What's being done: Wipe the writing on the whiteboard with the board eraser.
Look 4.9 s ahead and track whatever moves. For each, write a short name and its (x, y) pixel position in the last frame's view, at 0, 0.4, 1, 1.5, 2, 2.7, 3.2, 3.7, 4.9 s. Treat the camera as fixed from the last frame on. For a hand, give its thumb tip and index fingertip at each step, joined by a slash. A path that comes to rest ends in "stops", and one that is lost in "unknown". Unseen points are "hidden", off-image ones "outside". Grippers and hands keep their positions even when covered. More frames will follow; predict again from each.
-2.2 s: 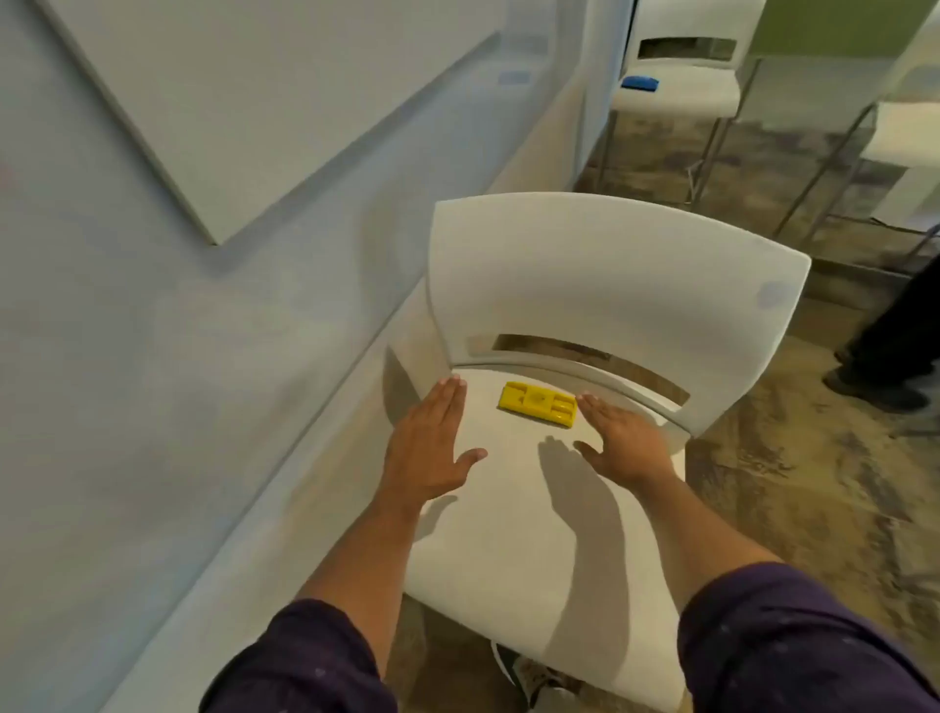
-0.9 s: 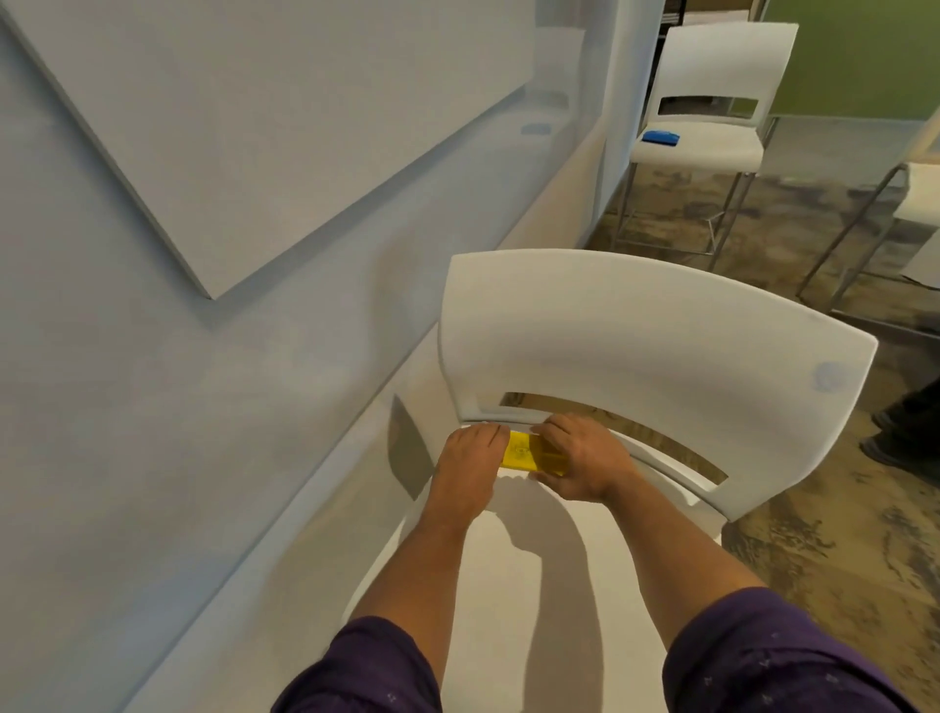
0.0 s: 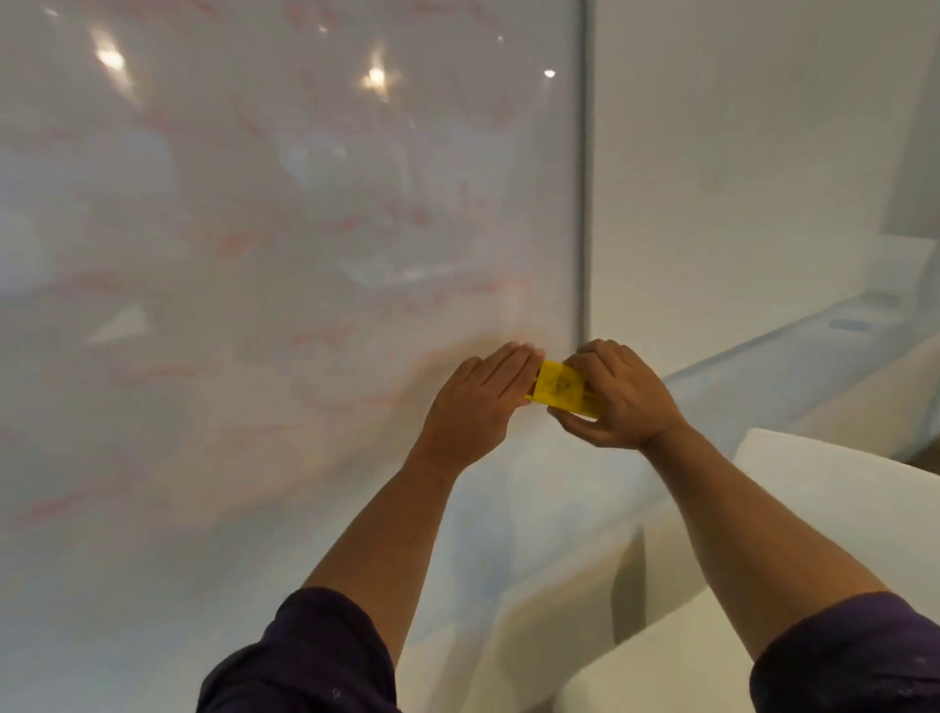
yellow board eraser: (562, 387) (357, 267) outside outside outside outside outside outside outside
left hand: (517, 388)/(527, 349) (300, 262)/(278, 199) outside outside outside outside outside outside outside
right hand: (552, 403)/(572, 365) (351, 283)/(360, 225) outside outside outside outside outside outside outside

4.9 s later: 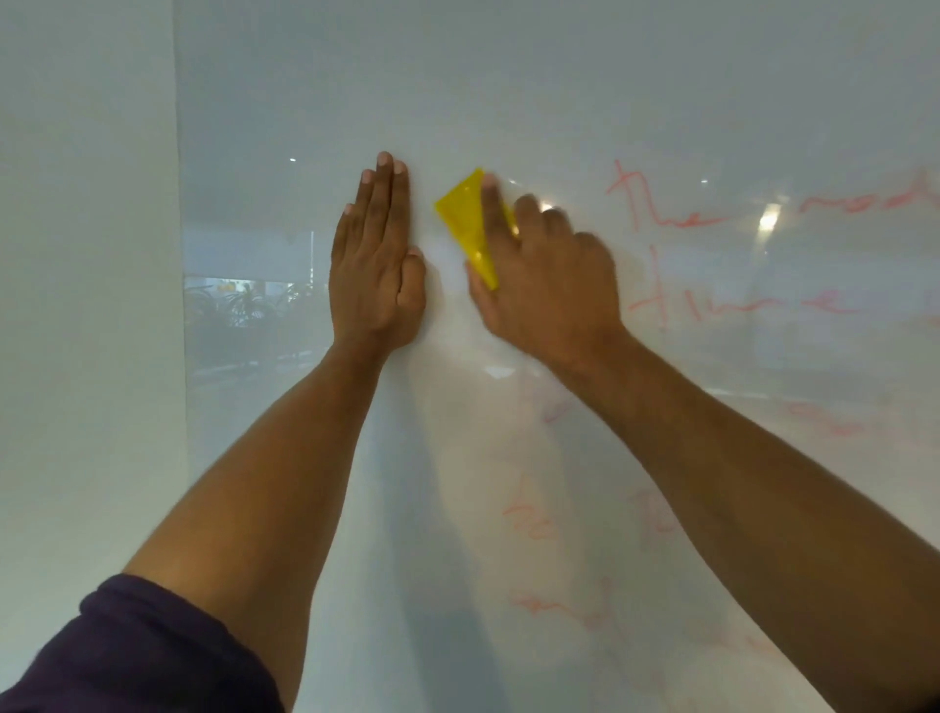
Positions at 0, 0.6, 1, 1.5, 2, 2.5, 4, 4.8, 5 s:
yellow board eraser: (476, 228) (486, 305) (576, 265) (645, 218) (648, 249) (661, 270) (922, 222) outside outside
left hand: (407, 245)/(386, 168) (425, 248)/(405, 167) (470, 228)/(450, 149) (499, 221)/(470, 143) (530, 230)/(512, 148) (562, 225)/(541, 146) (692, 229)/(691, 141) (803, 222)/(812, 129) (839, 225)/(856, 127)
right hand: (489, 243)/(519, 162) (503, 323)/(522, 252) (596, 267)/(628, 182) (635, 246)/(700, 169) (681, 246)/(737, 162) (670, 289)/(711, 205) (885, 269)/outside outside outside

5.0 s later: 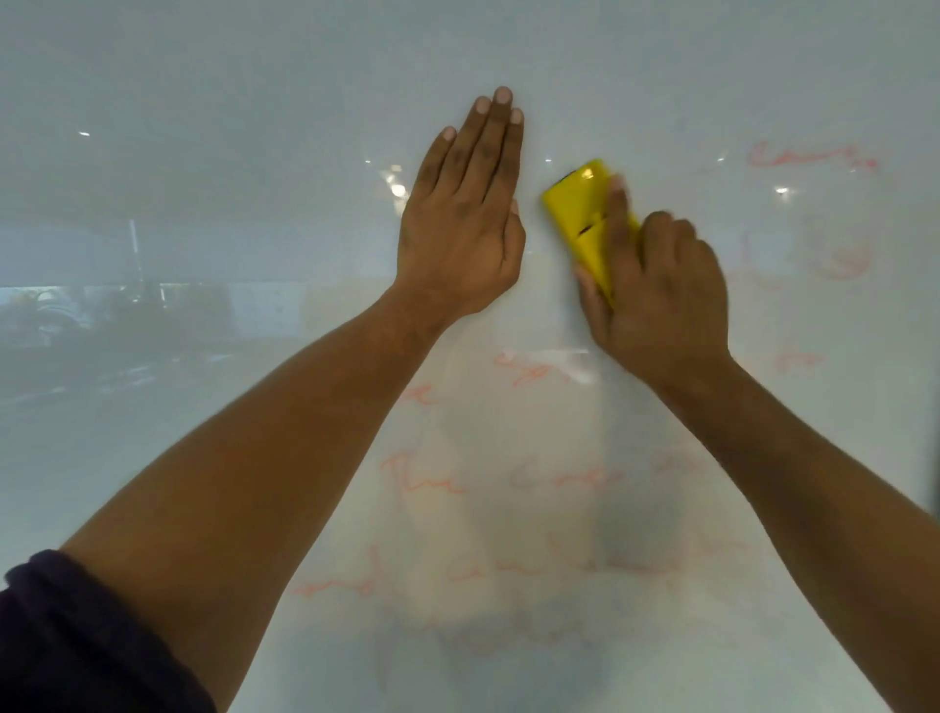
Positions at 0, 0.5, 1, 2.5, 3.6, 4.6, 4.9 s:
yellow board eraser: (590, 229) (761, 175) (667, 239) (842, 184) (824, 346) (776, 337) (765, 336)
left hand: (503, 195)/(499, 106) (560, 204)/(574, 119) (582, 207)/(597, 122) (681, 213)/(709, 135) (728, 219)/(766, 151) (732, 228)/(760, 160) (708, 233)/(741, 171)
right hand: (610, 244)/(655, 174) (723, 191)/(799, 131) (709, 238)/(768, 166) (814, 207)/(887, 143) (832, 359)/(901, 310) (740, 368)/(806, 321) (743, 354)/(815, 319)

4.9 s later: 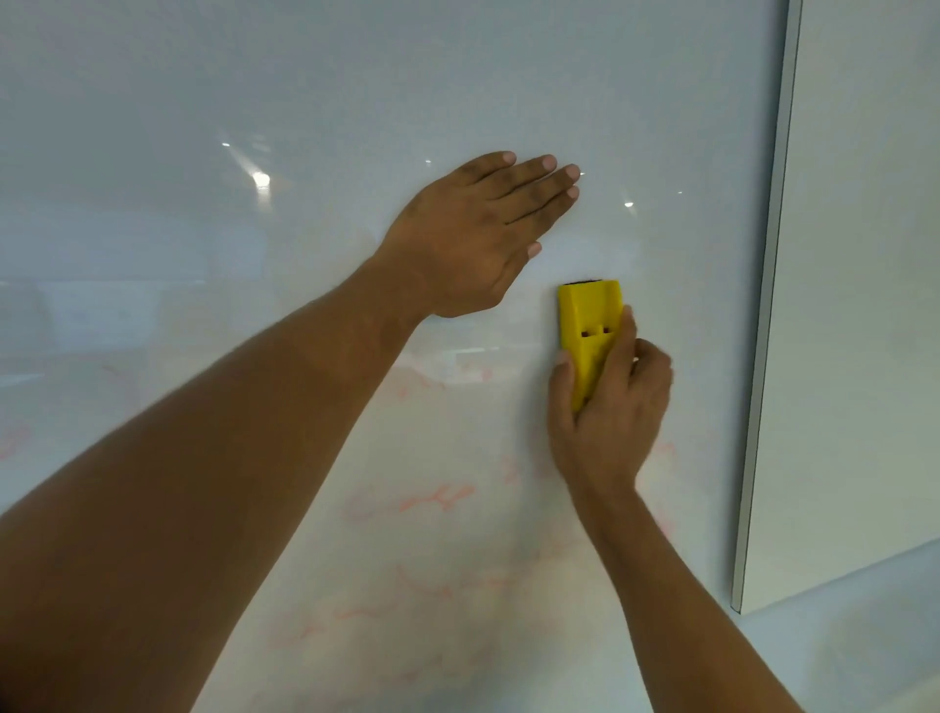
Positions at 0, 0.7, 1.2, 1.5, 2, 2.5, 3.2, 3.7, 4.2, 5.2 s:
yellow board eraser: (592, 337) (498, 353) (535, 347) (529, 347) (384, 400) (386, 346) (252, 405) (214, 386) (71, 455) outside
left hand: (534, 233)/(561, 172) (483, 228)/(520, 171) (459, 219)/(500, 158) (451, 218)/(495, 160) (413, 214)/(456, 150) (335, 204)/(388, 135) (294, 210)/(346, 143) (148, 201)/(199, 123) (91, 197)/(132, 110) outside
right hand: (573, 355)/(632, 319) (474, 396)/(518, 339) (505, 372)/(568, 336) (485, 380)/(544, 341) (396, 423)/(428, 355) (344, 409)/(388, 340) (265, 441)/(285, 364) (237, 420)/(258, 342) (151, 456)/(97, 380) (36, 556)/outside

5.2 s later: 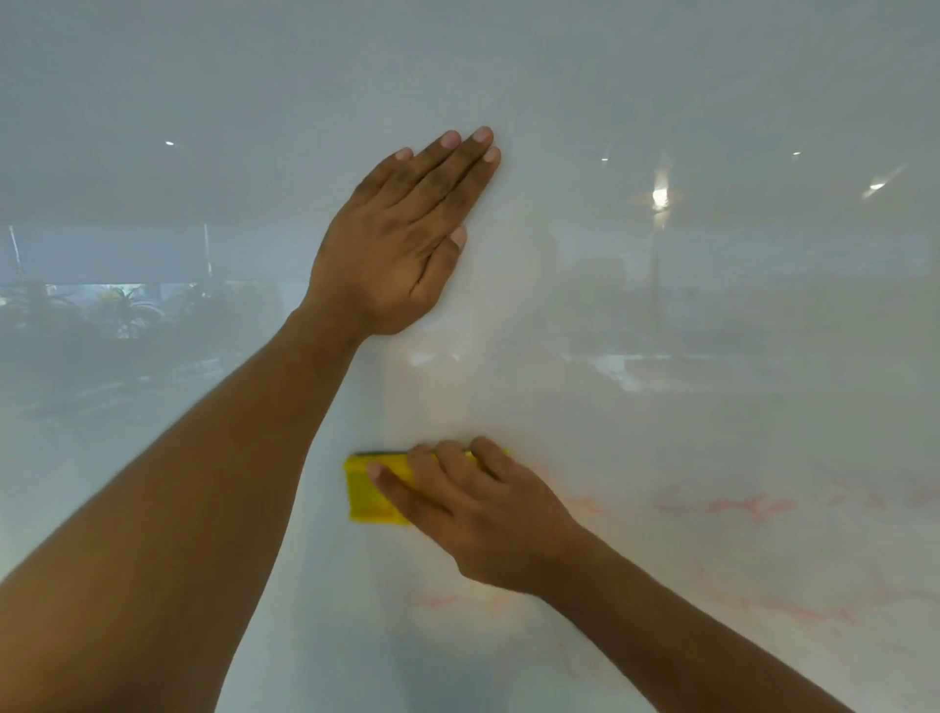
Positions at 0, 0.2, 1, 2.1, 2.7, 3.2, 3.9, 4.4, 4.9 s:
yellow board eraser: (407, 487) (468, 374) (440, 466) (456, 572) (518, 563) (614, 518) (737, 525) (744, 513) outside
left hand: (449, 214)/(478, 138) (447, 215)/(470, 139) (399, 306)/(406, 230) (389, 392)/(367, 319) (434, 399)/(414, 328) (486, 417)/(482, 344) (615, 430)/(623, 359) (665, 439)/(681, 369) (762, 441)/(794, 368)
right hand: (443, 484)/(395, 436) (487, 409)/(491, 343) (460, 485)/(456, 428) (503, 568)/(484, 522) (566, 555)/(564, 500) (616, 550)/(653, 497) (755, 549)/(818, 508) (745, 543)/(800, 494) (877, 537)/outside

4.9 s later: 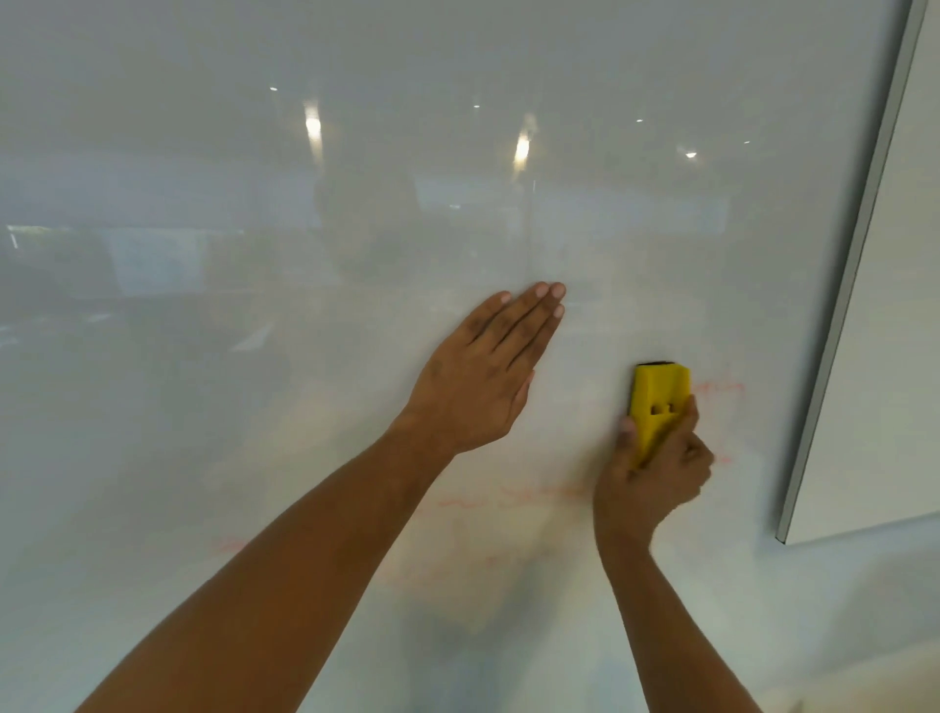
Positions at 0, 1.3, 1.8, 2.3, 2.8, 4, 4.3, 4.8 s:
yellow board eraser: (660, 412) (700, 386) (740, 425) (698, 482) (748, 382) (685, 499) (641, 498) (518, 528)
left hand: (532, 359)/(553, 294) (600, 368)/(632, 308) (609, 372)/(631, 312) (639, 391)/(682, 345) (644, 392)/(685, 341) (606, 390)/(660, 358) (594, 385)/(645, 350) (573, 390)/(628, 357)
right hand: (617, 427)/(670, 401) (678, 408)/(732, 369) (708, 443)/(765, 417) (682, 507)/(724, 465) (716, 406)/(774, 369) (630, 518)/(678, 485) (616, 516)/(672, 492) (549, 540)/(571, 492)

